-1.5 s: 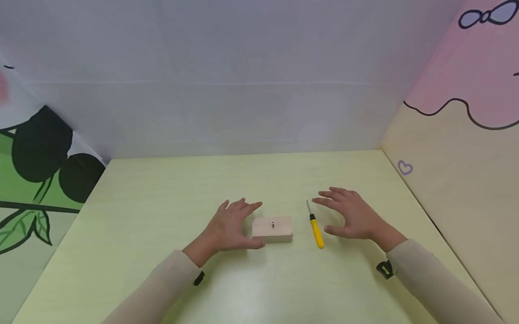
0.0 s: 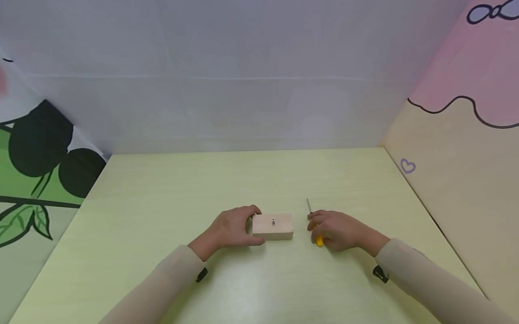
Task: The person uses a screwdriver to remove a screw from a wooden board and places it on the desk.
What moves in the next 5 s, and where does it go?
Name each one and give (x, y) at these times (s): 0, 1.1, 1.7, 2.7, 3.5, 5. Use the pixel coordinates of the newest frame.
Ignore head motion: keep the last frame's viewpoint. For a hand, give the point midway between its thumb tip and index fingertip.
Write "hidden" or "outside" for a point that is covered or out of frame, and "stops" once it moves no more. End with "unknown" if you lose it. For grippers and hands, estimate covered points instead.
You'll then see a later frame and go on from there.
yellow-handled screwdriver: (315, 224) (318, 224) (317, 204) (309, 197) (291, 196) (280, 199)
right hand: (311, 238) (308, 230) (303, 207) (299, 195) (285, 189) (276, 193)

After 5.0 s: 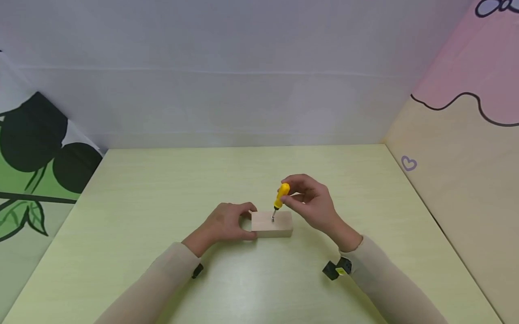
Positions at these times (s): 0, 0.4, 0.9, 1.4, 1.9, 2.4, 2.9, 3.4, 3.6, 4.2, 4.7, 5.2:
right hand: (275, 191) (269, 194) (265, 195) stops

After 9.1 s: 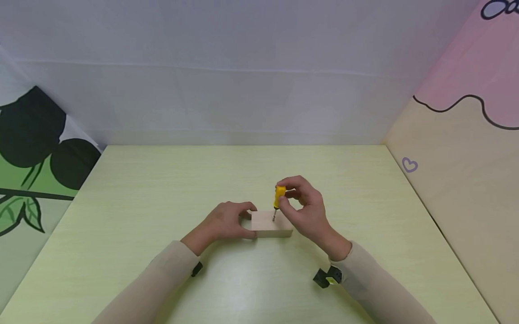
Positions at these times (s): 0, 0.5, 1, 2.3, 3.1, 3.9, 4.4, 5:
yellow-handled screwdriver: (278, 199) (277, 199) (277, 201) (276, 199) (279, 197) (280, 196) (287, 190) (306, 176)
right hand: (271, 192) (270, 193) (269, 196) (265, 193) (271, 190) (272, 189) (278, 179) (297, 160)

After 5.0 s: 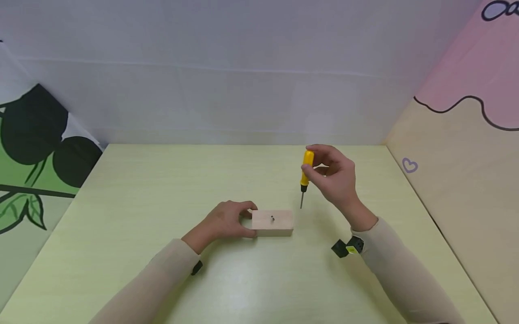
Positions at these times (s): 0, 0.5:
yellow-handled screwdriver: (306, 176) (317, 165)
right hand: (298, 159) (309, 147)

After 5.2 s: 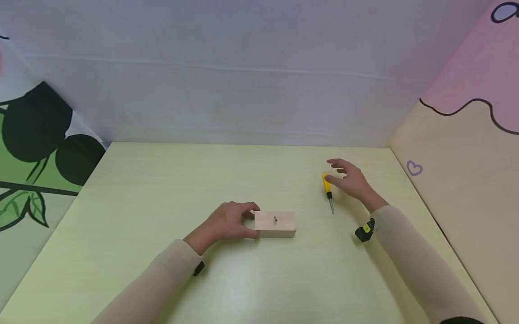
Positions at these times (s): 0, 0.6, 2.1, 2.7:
left hand: (252, 224) (252, 224) (252, 224) (259, 216)
right hand: (318, 170) (308, 183) (285, 221) (284, 222)

